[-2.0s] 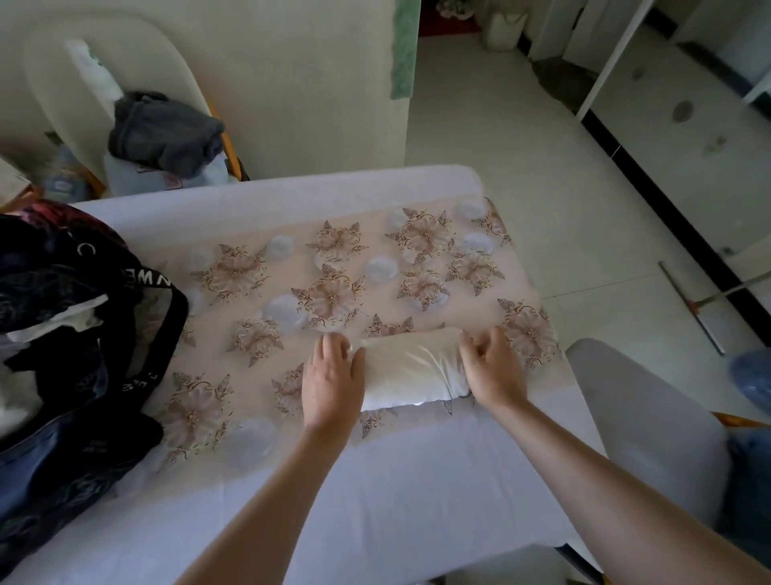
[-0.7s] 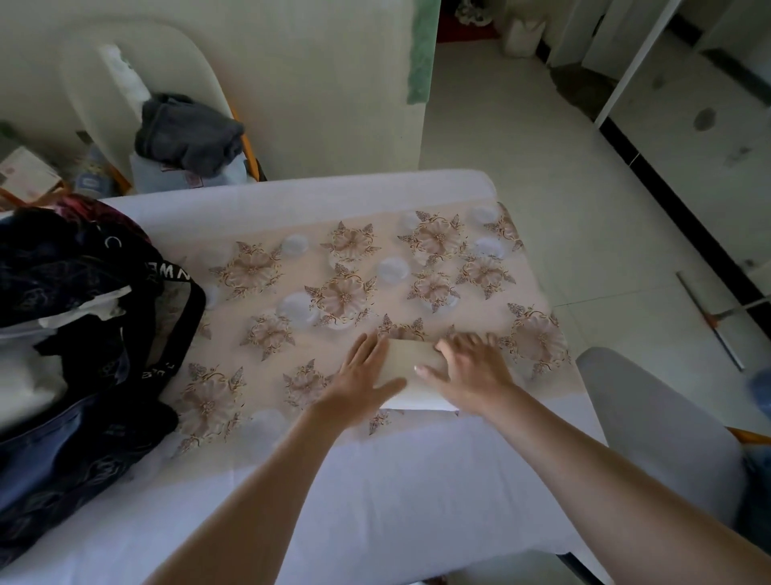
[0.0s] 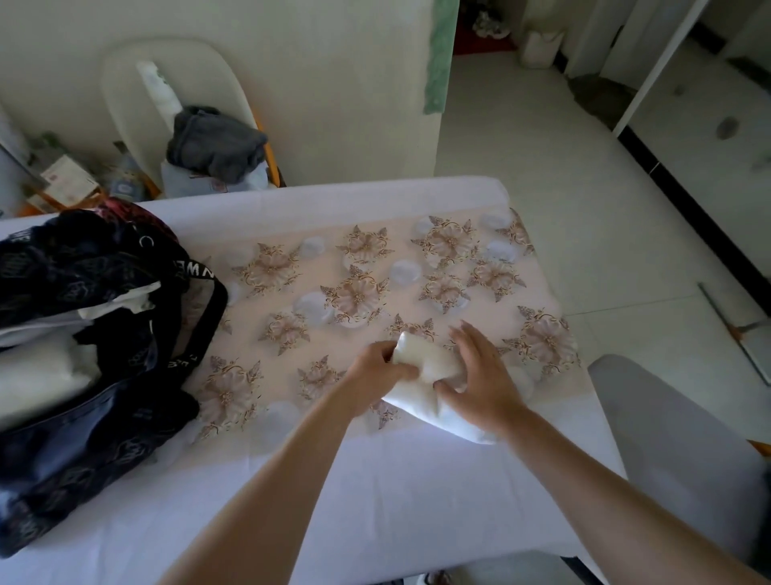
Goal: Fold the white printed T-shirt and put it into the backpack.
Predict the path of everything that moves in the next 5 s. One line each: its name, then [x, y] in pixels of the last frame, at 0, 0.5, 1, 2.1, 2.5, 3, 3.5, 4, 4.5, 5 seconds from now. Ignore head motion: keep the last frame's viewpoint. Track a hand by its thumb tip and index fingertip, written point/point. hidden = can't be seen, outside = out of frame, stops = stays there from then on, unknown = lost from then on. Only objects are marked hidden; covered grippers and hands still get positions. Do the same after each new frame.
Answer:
white folded T-shirt: [436, 388] [417, 413] [438, 419] [158, 411] outside [22, 388] [103, 369] [87, 366] [72, 355] [63, 349]
left hand: [421, 375]/[417, 357] [351, 413]/[394, 423] [440, 450]/[425, 392] [136, 423]/[152, 377] outside [6, 390]/outside [61, 360]/[61, 322] [61, 393]/[65, 358] [56, 433]/[75, 423] [54, 433]/[82, 424]
right hand: [438, 382]/[449, 327] [445, 431]/[435, 397] [456, 413]/[444, 375] [179, 418]/[191, 371] outside/[7, 345] [17, 341]/[56, 297] [95, 322]/[130, 299] [76, 374]/[100, 330] [113, 388]/[78, 356] [82, 396]/[80, 359]

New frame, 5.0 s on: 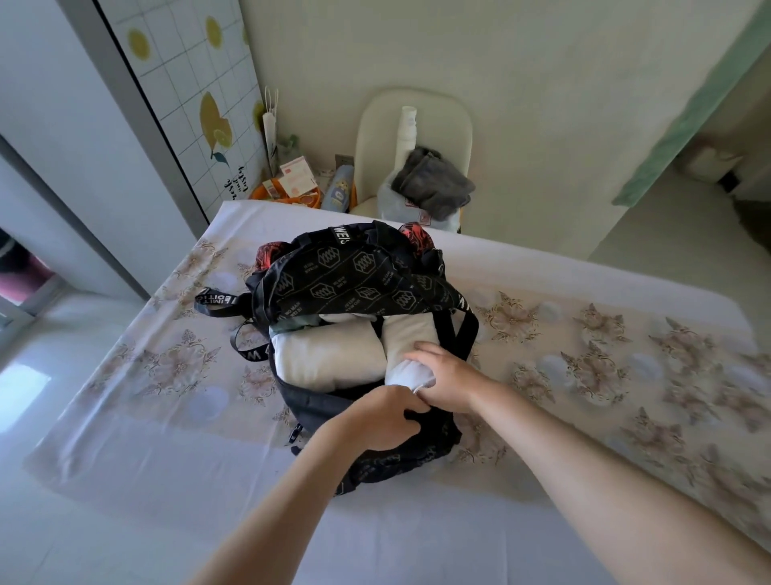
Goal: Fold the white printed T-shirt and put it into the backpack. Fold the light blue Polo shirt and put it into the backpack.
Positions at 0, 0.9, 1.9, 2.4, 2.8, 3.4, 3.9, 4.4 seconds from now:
left hand: [416, 421]/[428, 420] [388, 361]/[391, 327] [320, 368]/[316, 329] [535, 384]/[532, 370] outside outside outside outside
right hand: [413, 392]/[402, 356] [417, 347]/[411, 329] [348, 364]/[356, 330] [587, 386]/[578, 382] outside outside outside outside

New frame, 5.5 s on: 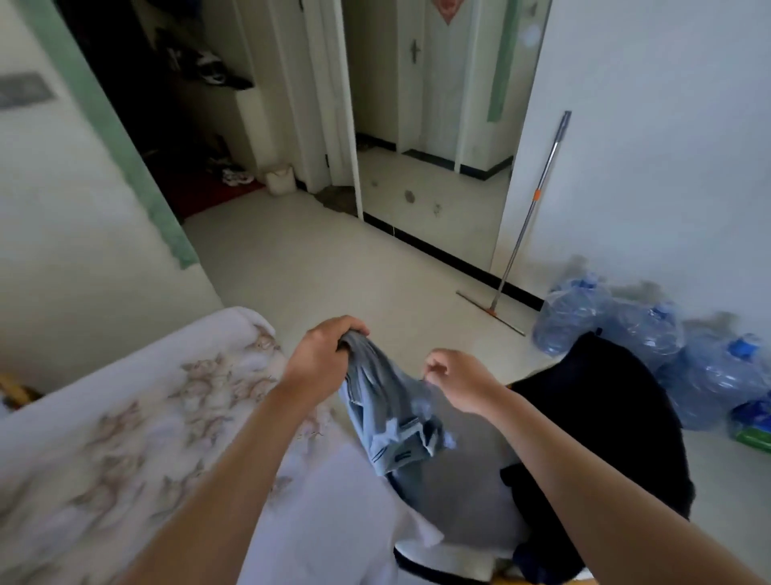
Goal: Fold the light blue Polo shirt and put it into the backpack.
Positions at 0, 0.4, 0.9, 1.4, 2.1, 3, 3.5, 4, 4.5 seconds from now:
light blue polo shirt: [388, 416] [118, 459] outside outside outside outside hidden hidden outside
left hand: [334, 348]/[368, 333] [33, 423]/[57, 393] outside outside outside outside unknown
right hand: [431, 372]/[426, 376] [204, 434]/[212, 430] [53, 570]/[57, 551] [138, 544]/[128, 541] [14, 520]/outside outside outside outside outside

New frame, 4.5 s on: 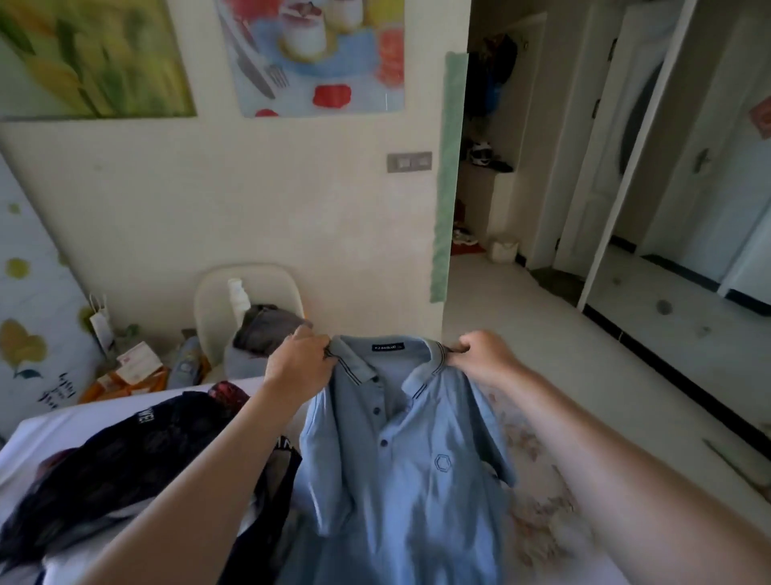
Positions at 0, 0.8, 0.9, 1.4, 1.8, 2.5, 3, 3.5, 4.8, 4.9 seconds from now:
light blue polo shirt: [398, 495] [408, 496] [404, 500] [402, 496] [395, 488] [384, 486] [390, 466] [385, 470] [424, 572] [425, 559]
left hand: [331, 353]/[328, 346] [394, 450]/[393, 433] [396, 478]/[389, 453] [340, 492]/[343, 480] [319, 451]/[323, 426] [330, 484]/[331, 480] [354, 540]/[355, 477] [339, 521]/[347, 525] [439, 512]/[451, 514] [448, 487]/[460, 486]
right hand: [441, 355]/[465, 369] [431, 450]/[423, 434] [423, 477]/[420, 448] [399, 522]/[393, 481] [403, 535]/[402, 484] [451, 492]/[449, 489] [439, 499]/[421, 465] [447, 463]/[454, 477] [491, 480]/[486, 475] [497, 474]/[499, 455]

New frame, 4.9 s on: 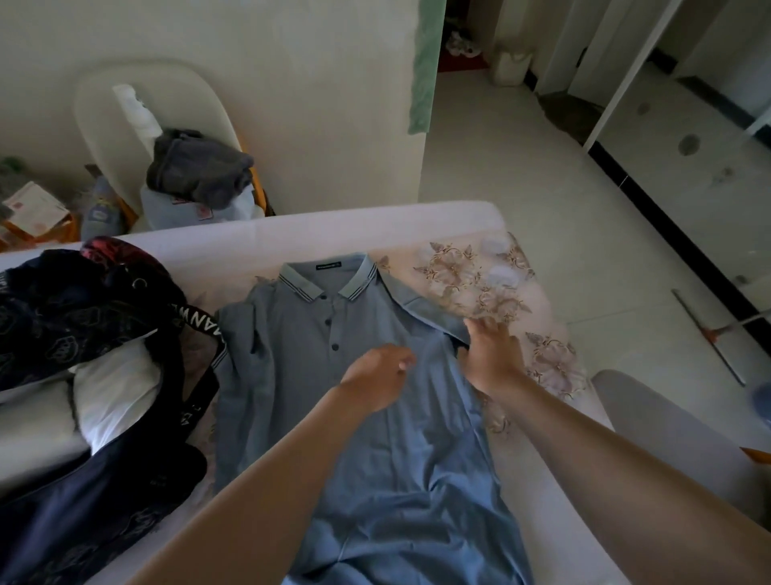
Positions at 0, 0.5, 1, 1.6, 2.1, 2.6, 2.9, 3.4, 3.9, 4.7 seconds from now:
light blue polo shirt: [367, 428] [381, 392] [366, 376] [391, 385] [368, 393] [352, 407] [354, 425] [361, 433] [381, 431] [368, 349]
left hand: [397, 362]/[413, 359] [436, 274]/[439, 279] [424, 316]/[422, 298] [385, 326]/[378, 295] [273, 348]/[251, 324] [276, 403]/[275, 382] [346, 531]/[351, 478] outside/[405, 553] [387, 520]/[401, 509] [376, 344]/[386, 333]
right hand: [460, 344]/[466, 322] [466, 276]/[470, 283] [469, 294]/[464, 265] [427, 318]/[427, 286] [363, 346]/[365, 317] [346, 404]/[345, 366] [400, 482]/[400, 438] outside/[479, 521] [488, 528]/[485, 529] [433, 322]/[438, 297]

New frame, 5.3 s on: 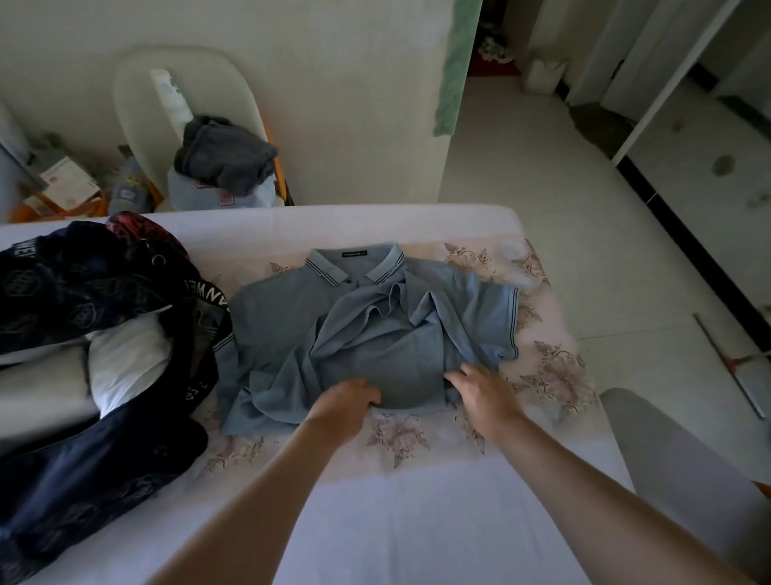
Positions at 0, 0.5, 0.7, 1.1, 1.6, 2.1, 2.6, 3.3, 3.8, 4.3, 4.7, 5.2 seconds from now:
light blue polo shirt: [373, 344] [392, 420] [391, 415] [390, 400] [401, 401] [396, 399] [402, 400] [397, 392] [387, 387] [391, 380] [381, 389] [376, 393]
left hand: [359, 401]/[375, 404] [408, 437]/[422, 431] [386, 418]/[393, 381] [347, 354]/[361, 333] [412, 352]/[415, 334] [346, 331]/[352, 334] [361, 315]/[359, 323] [306, 405]/[325, 382] [264, 337]/[271, 309] [262, 470]/[247, 469] [197, 484]/[193, 477] [399, 497]/[398, 473]
right hand: [476, 392]/[450, 372] [495, 421]/[483, 416] [482, 401]/[453, 374] [506, 327]/[502, 333] [558, 347]/[550, 334] [492, 330]/[483, 307] [503, 300]/[505, 297] [382, 342]/[375, 307] [393, 344]/[388, 308] [357, 475]/[349, 436] [351, 472]/[346, 471] [499, 456]/[504, 460]

